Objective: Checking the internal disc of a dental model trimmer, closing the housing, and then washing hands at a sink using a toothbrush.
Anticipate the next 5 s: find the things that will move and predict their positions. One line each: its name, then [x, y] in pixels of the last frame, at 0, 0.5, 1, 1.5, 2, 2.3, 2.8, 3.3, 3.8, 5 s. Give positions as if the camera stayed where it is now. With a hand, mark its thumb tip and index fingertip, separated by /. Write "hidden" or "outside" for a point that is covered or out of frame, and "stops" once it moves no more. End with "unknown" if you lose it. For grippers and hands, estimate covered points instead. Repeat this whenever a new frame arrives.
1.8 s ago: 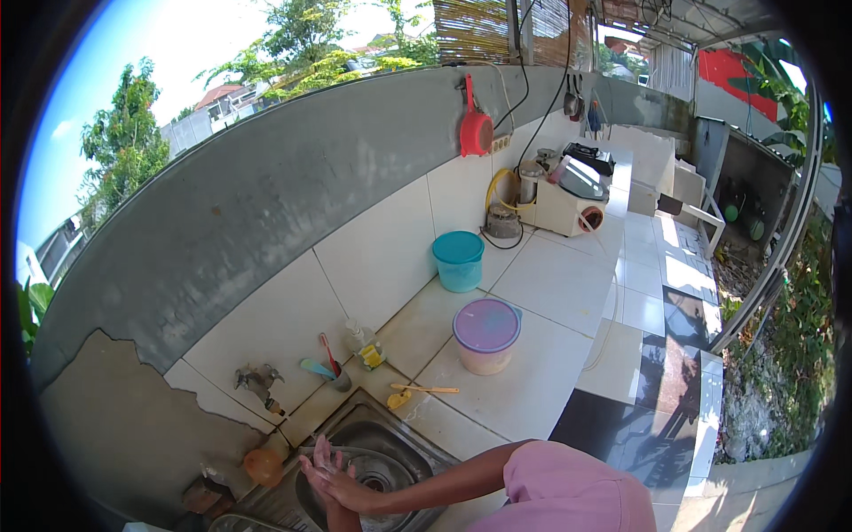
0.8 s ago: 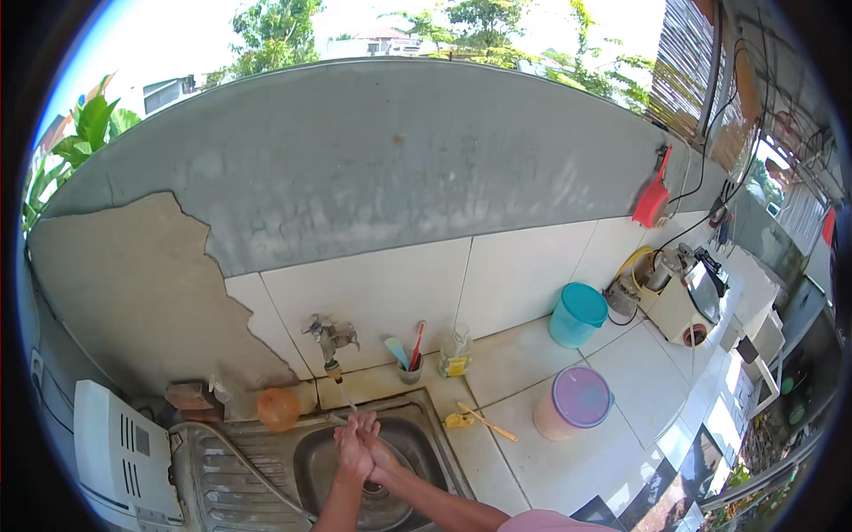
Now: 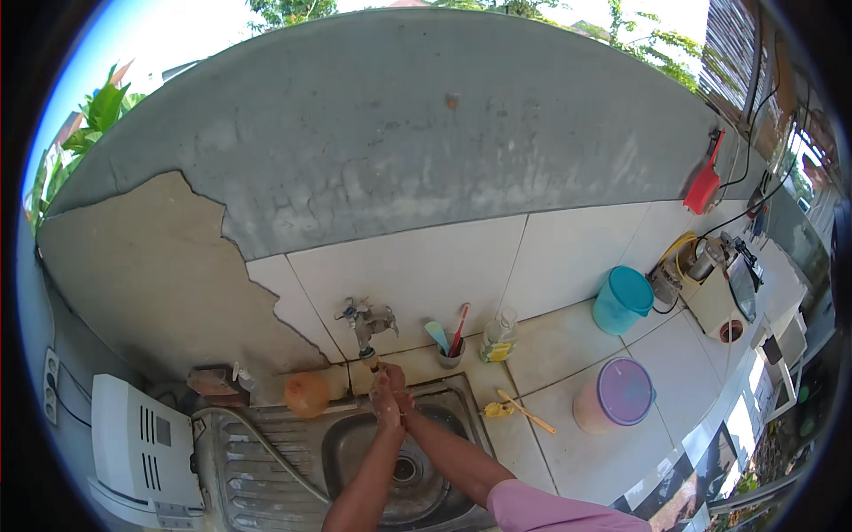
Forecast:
left hand: [382, 373]/[387, 377] [384, 381]/[401, 383] [406, 356]/[407, 362] [390, 348]/[388, 356] [384, 359]/[394, 357] [417, 418]/[414, 408] [413, 439]/[412, 426] [400, 425]/[394, 419] [434, 417]/[437, 417] [375, 355]/[389, 357]
right hand: [389, 344]/[387, 342] [379, 376]/[377, 375] [341, 472]/[325, 458] [402, 356]/[382, 361] [393, 424]/[388, 431] [390, 380]/[386, 378] [402, 392]/[394, 393] [395, 395]/[393, 396] [394, 391]/[385, 401] [379, 401]/[381, 405]

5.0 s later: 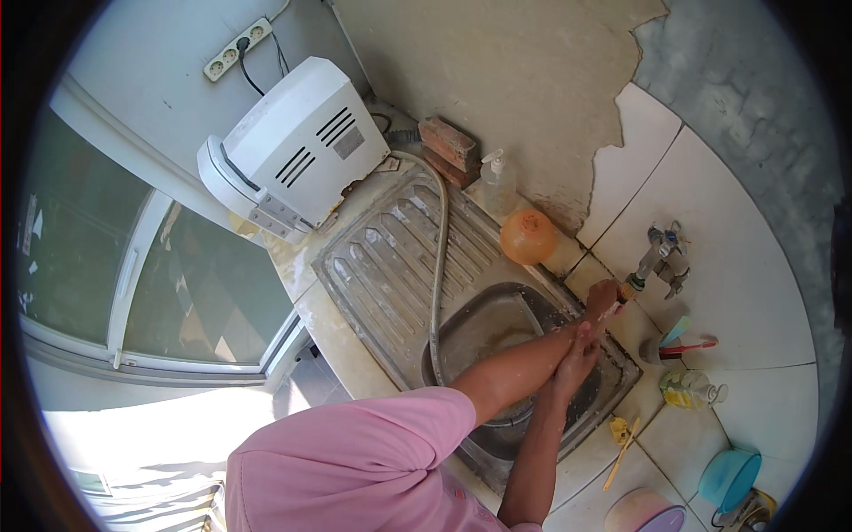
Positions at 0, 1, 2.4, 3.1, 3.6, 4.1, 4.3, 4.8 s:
left hand: [616, 280]/[621, 294] [605, 338]/[583, 320] [611, 338]/[614, 349] [596, 321]/[600, 331] [633, 298]/[634, 301] [582, 311]/[590, 309] [602, 293]/[607, 278] [620, 239]/[611, 232]
right hand: [591, 326]/[581, 325] [594, 266]/[595, 272] [605, 315]/[596, 320] [583, 312]/[576, 313] [571, 346]/[543, 329] [593, 327]/[590, 321] [589, 314]/[591, 311] [588, 310]/[586, 305]

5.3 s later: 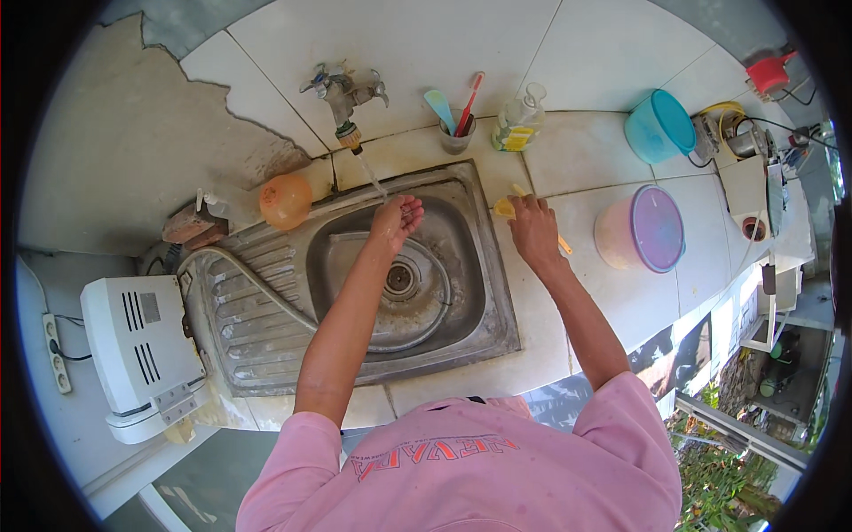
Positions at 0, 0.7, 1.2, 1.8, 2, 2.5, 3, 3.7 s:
small yellow dental model: [505, 209] [380, 208] [383, 204] [384, 202] [373, 246] [360, 308] [359, 305] [497, 485]
left hand: [403, 195]/[411, 197] [373, 211]/[375, 202] [374, 208]/[376, 203] [389, 200]/[382, 195] [378, 244]/[368, 240] [360, 300]/[355, 295] [362, 296]/[360, 292] [401, 504]/[437, 450]
right hand: [518, 216]/[514, 200] [392, 201]/[390, 208] [394, 198]/[391, 189] [364, 115]/[369, 90] [340, 103]/[345, 77] [318, 100]/[340, 74] [391, 253]/[376, 243] [462, 462]/[451, 424]

